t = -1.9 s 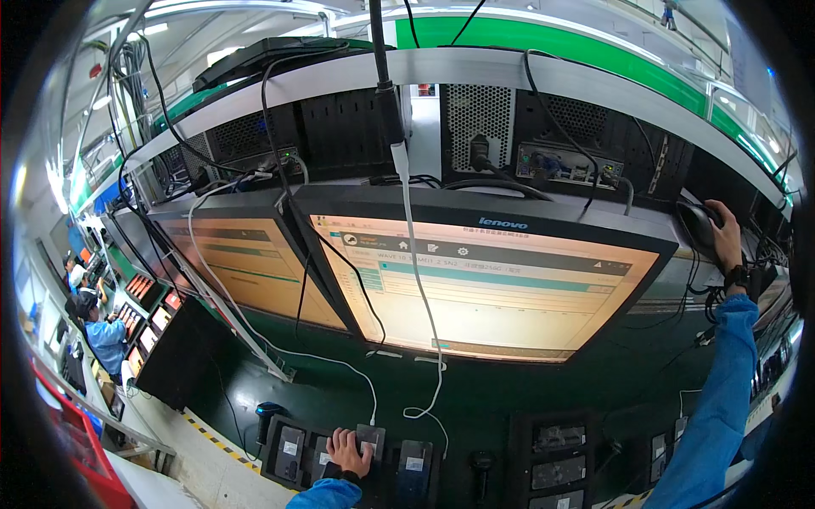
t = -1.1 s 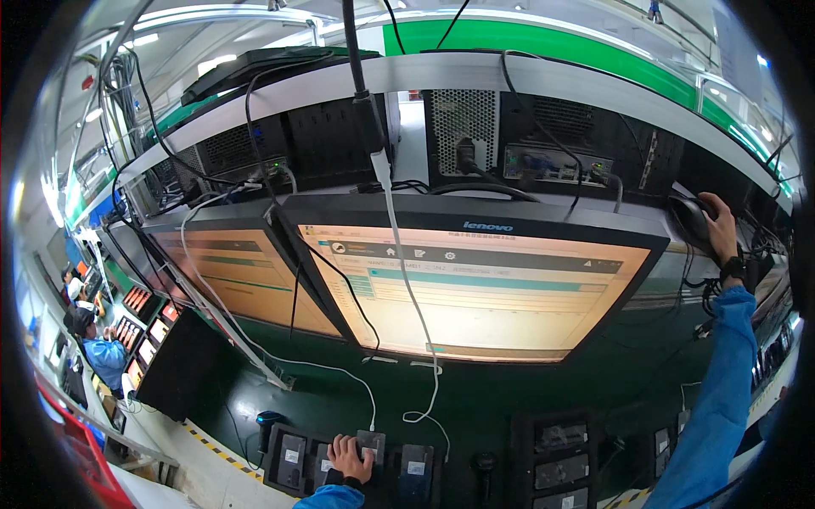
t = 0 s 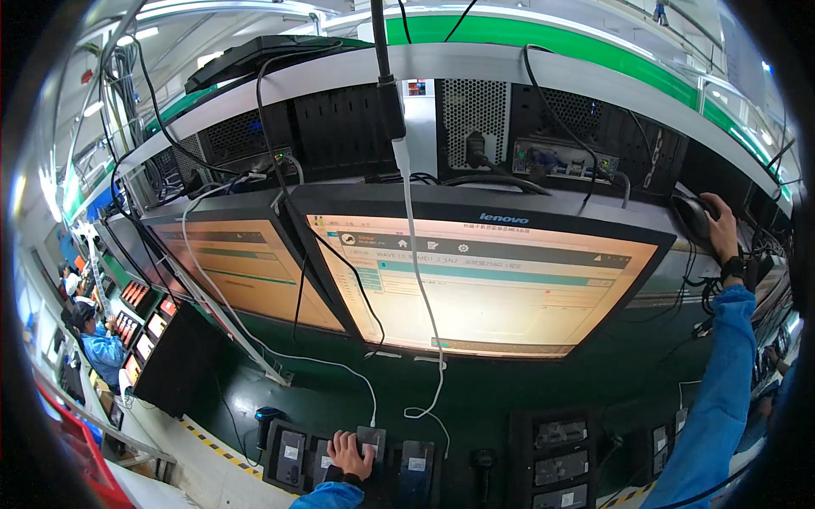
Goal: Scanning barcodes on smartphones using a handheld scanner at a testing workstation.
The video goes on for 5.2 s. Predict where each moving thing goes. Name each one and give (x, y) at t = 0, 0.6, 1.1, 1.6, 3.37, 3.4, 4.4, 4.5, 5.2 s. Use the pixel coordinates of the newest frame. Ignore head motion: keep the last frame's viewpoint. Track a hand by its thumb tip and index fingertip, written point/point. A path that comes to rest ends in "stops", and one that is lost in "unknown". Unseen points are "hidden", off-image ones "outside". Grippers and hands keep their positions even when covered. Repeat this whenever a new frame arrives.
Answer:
black handheld barcode scanner: (484, 466) (484, 466) (489, 462) (446, 479) (492, 441) stops
blue smartphone with white label: (416, 470) (416, 470) (416, 470) (416, 470) (427, 481) (427, 480) (459, 447) (460, 455) (448, 458)
white USB cable: (429, 309) (429, 309) (429, 309) (429, 309) (423, 351) (424, 353) (382, 378) stops
left hand: (369, 449)/(354, 437) (369, 450)/(356, 438) (368, 447)/(355, 435) (377, 448)/(363, 435) (433, 487)/(434, 473) (433, 487)/(434, 473) (301, 492)/(301, 477) outside/(251, 503) outside
right hand: (705, 212)/(703, 196) (711, 212)/(710, 196) (486, 473)/(506, 460) (444, 500)/(446, 493) (440, 467)/(440, 464) (440, 467)/(440, 464) (459, 457)/(473, 453) (459, 457)/(473, 456) (452, 457)/(468, 458)

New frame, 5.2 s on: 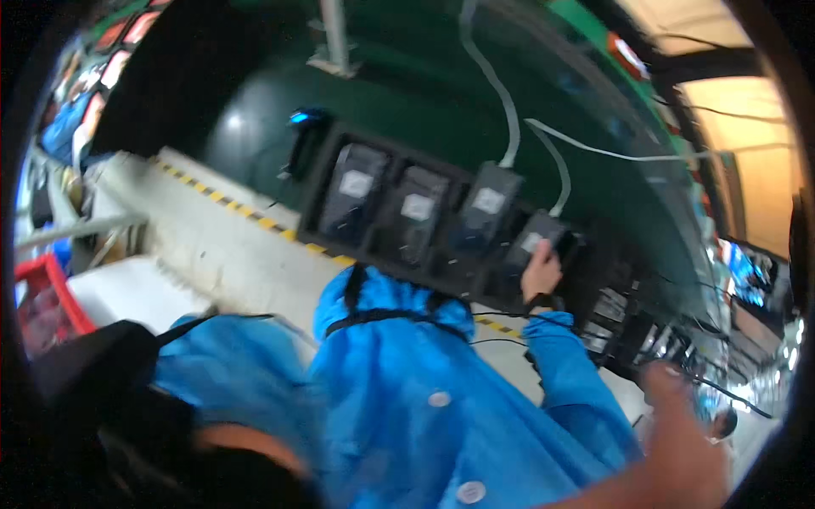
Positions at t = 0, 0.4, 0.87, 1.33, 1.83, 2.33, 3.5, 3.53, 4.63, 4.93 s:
blue smartphone with white label: (534, 246) (532, 258) (534, 255) (535, 257) (538, 258) (539, 256) (538, 256) (538, 255) (519, 253) (515, 267)
white USB cable: (624, 157) (624, 157) (624, 157) (624, 157) (624, 157) (624, 157) (624, 157) (624, 157) (761, 184) (748, 230)
right hand: (545, 249)/(547, 255) (547, 250)/(549, 257) (546, 250)/(552, 256) (547, 250)/(554, 258) (553, 249)/(555, 255) (552, 250)/(555, 254) (555, 253)/(567, 258) (557, 254)/(569, 259) (534, 220)/(537, 214) (551, 260)/(553, 262)

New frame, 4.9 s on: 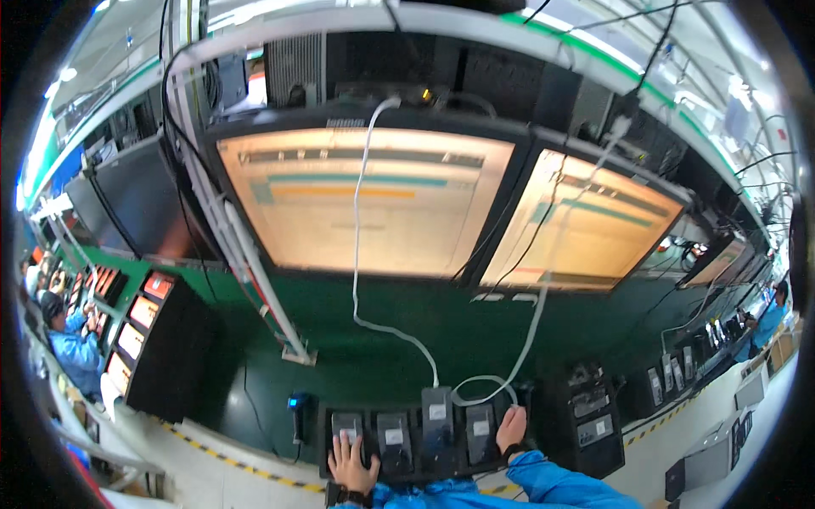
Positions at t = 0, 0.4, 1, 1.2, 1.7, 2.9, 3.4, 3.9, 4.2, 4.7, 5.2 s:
black handheld barcode scanner: (526, 394) (526, 394) (526, 394) (526, 394) (526, 394) (526, 394) (523, 392) (502, 443) (507, 440) (524, 408) (520, 412)
white USB cable: (535, 324) (541, 318) (543, 313) (547, 312) (538, 316) (538, 312) (569, 310) (526, 329) (542, 322) (574, 298) (524, 303)
left hand: (372, 461)/(356, 441) (368, 462)/(355, 440) (364, 463)/(352, 444) (364, 464)/(351, 444) (365, 461)/(352, 442) (368, 459)/(351, 438) (379, 449)/(377, 444) (466, 449)/(466, 437) (467, 441)/(469, 429) (478, 436)/(466, 424) (483, 437)/(480, 423)
right hand: (506, 409)/(510, 408) (506, 408)/(508, 413) (503, 411)/(508, 413) (502, 411)/(508, 412) (502, 411)/(509, 410) (501, 410)/(509, 412) (519, 405)/(533, 399) (503, 460)/(512, 446) (503, 460)/(514, 446) (521, 417)/(526, 416) (500, 413)/(496, 411)

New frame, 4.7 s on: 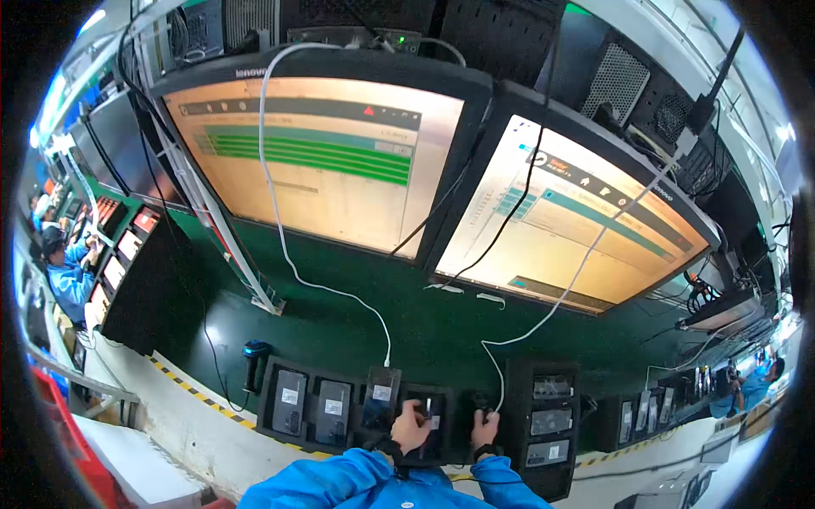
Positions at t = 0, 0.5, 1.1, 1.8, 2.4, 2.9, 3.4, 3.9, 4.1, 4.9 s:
blue smartphone with white label: (429, 422) (432, 422) (427, 406) stops
blue smartphone with white label: (381, 397) (381, 397) (382, 382) (378, 406) (372, 419) (372, 419) (372, 419) (372, 419) hidden hidden
white USB cable: (556, 305) (465, 305) (494, 291) (462, 308) (462, 308) (462, 308) (462, 308) hidden hidden hidden
white USB cable: (287, 255) (287, 255) (287, 255) (255, 227) (279, 259) (279, 259) hidden hidden hidden hidden
black barcode scanner with white sticker: hidden hidden hidden hidden hidden hidden hidden hidden (663, 385) (648, 393)
left hand: (424, 423)/(416, 407) (425, 427)/(426, 412) (394, 396)/(388, 381) (378, 360)/(372, 365) (426, 467)/(421, 457) outside (628, 453)/(625, 451) (625, 421)/(623, 411) stops
right hand: (478, 412)/(483, 412) (447, 408)/(444, 404) (437, 375)/(439, 365) outside outside outside (590, 502)/(588, 502) (649, 381)/(650, 380) (653, 381)/(652, 385) (648, 398)/(651, 398)

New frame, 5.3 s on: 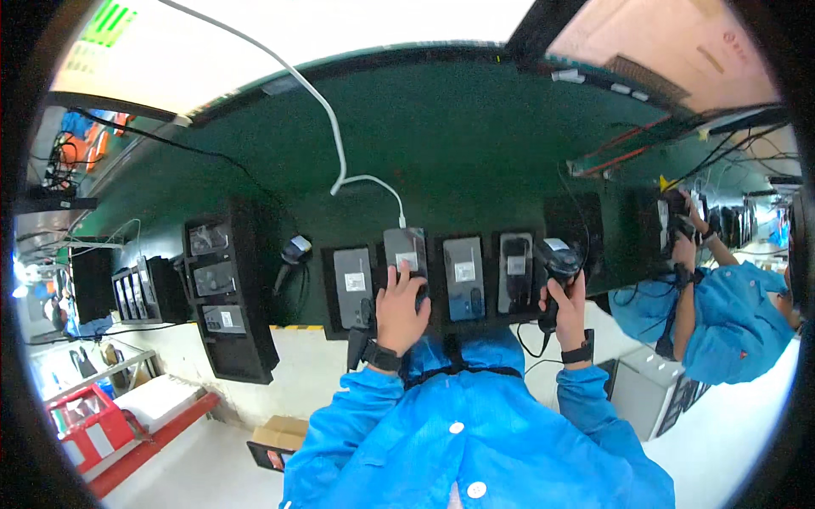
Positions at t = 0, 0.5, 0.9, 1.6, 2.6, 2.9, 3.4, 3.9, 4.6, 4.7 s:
black barcode scanner with white sticker: (558, 262) (549, 278) (570, 273) (491, 293) (537, 236) (547, 231) stops
blue smartphone with white label: (465, 277) (465, 277) (465, 277) (465, 277) (456, 267) (478, 291) (477, 299) (458, 267) stops
gray smartphone with white label: (406, 261) (406, 261) (406, 261) (406, 261) (406, 261) (406, 261) (406, 261) (423, 261) (406, 278) (406, 278)
white USB cable: (325, 106) (325, 106) (325, 106) (325, 106) (325, 106) (325, 106) (325, 106) (340, 68) (441, 135) (429, 138)
thin black USB cable: hidden hidden hidden hidden hidden (528, 165) (487, 167) hidden hidden hidden
left hand: (426, 302)/(422, 283) (425, 299)/(420, 280) (421, 302)/(418, 284) (428, 302)/(425, 284) (451, 268)/(443, 252) (469, 286)/(464, 269) (475, 305)/(473, 286) (430, 273)/(417, 255) (343, 288)/(318, 281) (341, 288)/(317, 282)
right hand: (552, 280)/(560, 270) (549, 294)/(555, 284) (567, 288)/(572, 278) (494, 310)/(498, 296) (553, 236)/(550, 241) (509, 264)/(502, 262) (491, 294)/(489, 286) (433, 225)/(433, 222) (498, 283)/(484, 296) (499, 285)/(485, 298)

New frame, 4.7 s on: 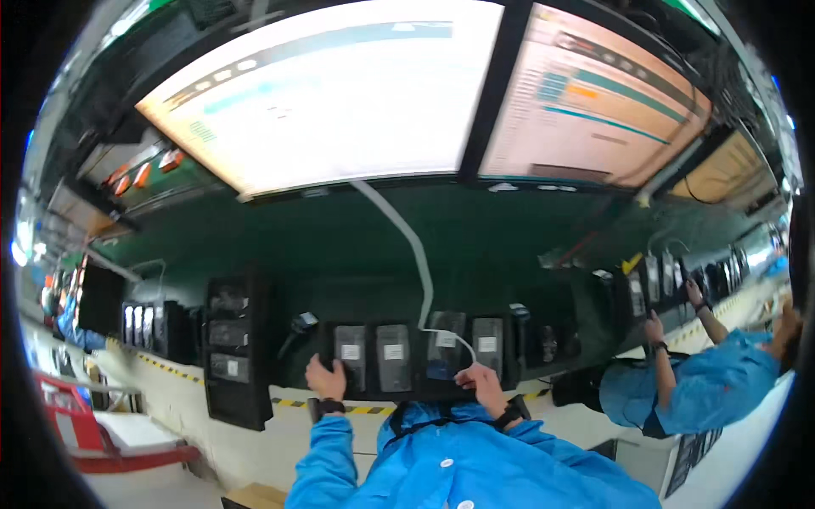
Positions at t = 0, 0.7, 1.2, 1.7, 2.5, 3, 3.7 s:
black barcode scanner with white sticker: (301, 327) (301, 327) (315, 348) (329, 365) (299, 319) (299, 319) hidden
white USB cable: (414, 239) (379, 240) (415, 224) (429, 226) (457, 221) (415, 213) (374, 171)
left hand: (338, 361)/(317, 353) (356, 356)/(347, 341) (326, 366)/(319, 360) (339, 383)/(331, 370) (356, 357)/(351, 340) (358, 368)/(358, 354) (340, 336)/(335, 320)
right hand: (475, 364)/(462, 376) (449, 348)/(439, 361) (392, 341)/(387, 344) (371, 343)/(374, 344) (381, 340)/(381, 349) (362, 353)/(362, 350) (413, 360)/(420, 345)

